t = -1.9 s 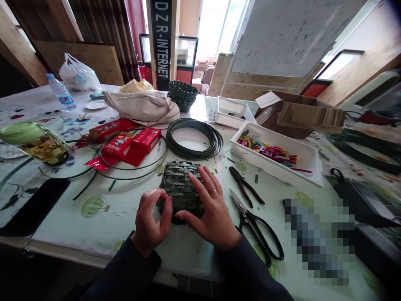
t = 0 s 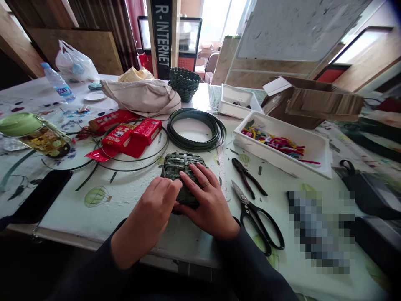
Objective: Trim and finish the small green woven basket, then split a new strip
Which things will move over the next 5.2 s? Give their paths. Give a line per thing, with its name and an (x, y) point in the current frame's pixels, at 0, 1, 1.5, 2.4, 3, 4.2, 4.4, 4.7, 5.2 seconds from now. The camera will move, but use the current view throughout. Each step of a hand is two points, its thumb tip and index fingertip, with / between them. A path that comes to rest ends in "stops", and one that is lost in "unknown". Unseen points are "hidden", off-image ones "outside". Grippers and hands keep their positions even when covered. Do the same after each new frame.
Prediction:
left hand: (170, 197)/(183, 188) (181, 194)/(184, 174) (180, 193)/(187, 178) (178, 195)/(175, 176) (179, 196)/(179, 180) (186, 198)/(177, 164) (186, 198)/(179, 164) (185, 196)/(178, 165) (166, 178)/(164, 159)
right hand: (177, 204)/(181, 174) (183, 206)/(194, 182) (189, 201)/(193, 185) (192, 202)/(204, 187) (201, 201)/(208, 183) (203, 182)/(210, 163) (202, 181)/(207, 159) (198, 181)/(204, 159) (208, 179)/(205, 166)

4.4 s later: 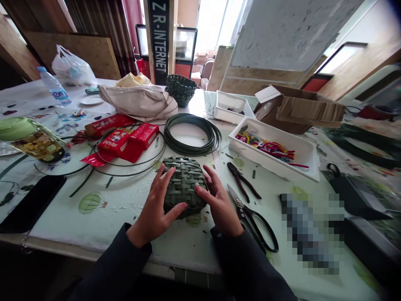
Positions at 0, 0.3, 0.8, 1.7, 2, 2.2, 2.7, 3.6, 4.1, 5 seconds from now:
left hand: (182, 202)/(175, 169) (182, 201)/(175, 169) (162, 183)/(161, 163) (156, 184)/(152, 165) (159, 193)/(149, 176) (164, 185)/(159, 173) (167, 176)/(161, 170) (167, 206)/(165, 194) (169, 208)/(174, 196) (168, 204)/(180, 193)
right hand: (198, 185)/(203, 164) (194, 185)/(200, 164) (204, 183)/(200, 170) (203, 185)/(208, 168) (179, 203)/(185, 173) (169, 209)/(179, 173) (170, 208)/(179, 175) (185, 208)/(193, 178) (196, 207)/(204, 193) (190, 205)/(195, 179)

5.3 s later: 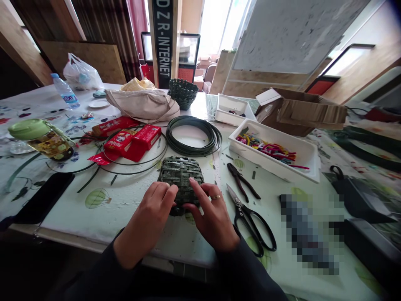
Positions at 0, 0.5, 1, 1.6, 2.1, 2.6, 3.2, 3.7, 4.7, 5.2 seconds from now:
small green woven basket: (181, 184) (181, 185) (181, 184) (181, 184) (182, 182) (182, 182) (181, 184) (180, 185) (182, 194) (182, 196)
left hand: (168, 200)/(179, 190) (172, 200)/(172, 185) (173, 197)/(175, 179) (177, 198)/(174, 176) (188, 192)/(187, 174) (189, 187)/(187, 174) (169, 192)/(164, 169) (169, 191)/(168, 170) (171, 207)/(154, 189) (171, 208)/(161, 191)
right hand: (189, 201)/(192, 176) (188, 202)/(194, 176) (188, 200)/(191, 174) (188, 199)/(195, 173) (186, 201)/(197, 174) (186, 201)/(192, 176) (191, 201)/(196, 175) (185, 203)/(189, 177) (190, 217)/(200, 188) (190, 219)/(198, 193)

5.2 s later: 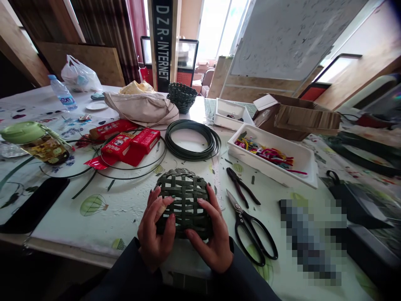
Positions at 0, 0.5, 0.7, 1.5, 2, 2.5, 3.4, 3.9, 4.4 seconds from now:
small green woven basket: (182, 204) (182, 205) (184, 207) (189, 231) (188, 230) (188, 237) (185, 209) (184, 213) (184, 214)
left hand: (170, 216)/(160, 199) (167, 198)/(158, 172) (169, 196)/(172, 175) (176, 200)/(180, 187) (178, 198)/(181, 185) (164, 203)/(169, 186) (175, 192)/(174, 178) (165, 191)/(174, 180) (170, 194)/(174, 179)
right hand: (190, 228)/(198, 201) (190, 228)/(198, 203) (193, 233)/(200, 207) (199, 194)/(190, 188) (195, 194)/(188, 188) (212, 216)/(205, 192) (203, 196)/(204, 184) (206, 198)/(206, 187) (202, 201)/(204, 187)

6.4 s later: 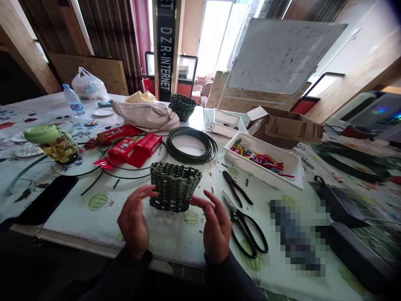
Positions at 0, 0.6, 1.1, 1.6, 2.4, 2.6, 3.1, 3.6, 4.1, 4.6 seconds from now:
small green woven basket: (175, 186) (174, 211) (177, 205) (182, 183) (168, 211) (164, 215) (170, 207) (168, 199) (182, 202) (193, 205)
left hand: (139, 196)/(145, 182) (146, 200)/(151, 182) (155, 194)/(158, 176) (179, 222)/(188, 200) (155, 242)/(168, 226) (151, 240)/(165, 229) (163, 215)/(167, 217) (164, 207)/(168, 206) (173, 210)/(174, 211) (172, 219)/(190, 219)
right hand: (209, 204)/(207, 190) (204, 207)/(199, 186) (189, 219)/(204, 185) (198, 195)/(206, 179) (190, 259)/(176, 243) (188, 256)/(174, 244) (185, 240)/(174, 230) (182, 228)/(175, 226) (190, 240)/(176, 229) (183, 208)/(176, 204)

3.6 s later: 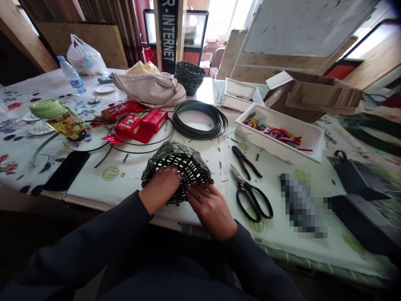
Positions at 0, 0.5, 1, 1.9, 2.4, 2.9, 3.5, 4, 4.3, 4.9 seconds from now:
small green woven basket: (177, 171) (191, 173) (202, 177) (198, 179) (192, 180) (177, 176) (179, 171) (188, 171) (195, 176) (188, 175)
left hand: (174, 178)/(177, 178) (182, 180)/(183, 181) (181, 186)/(200, 185) (175, 183)/(175, 170) (171, 205)/(178, 201) (166, 192)/(171, 182) (173, 177)/(174, 177) (180, 176)/(180, 178) (185, 177)/(190, 167) (186, 200)/(188, 181)
right hand: (192, 195)/(184, 194) (199, 205)/(185, 197) (191, 180)/(185, 176) (192, 196)/(182, 185) (212, 198)/(229, 179) (207, 194)/(196, 166) (210, 183)/(206, 152) (214, 183)/(217, 156) (217, 191)/(227, 167) (215, 193)/(219, 169)

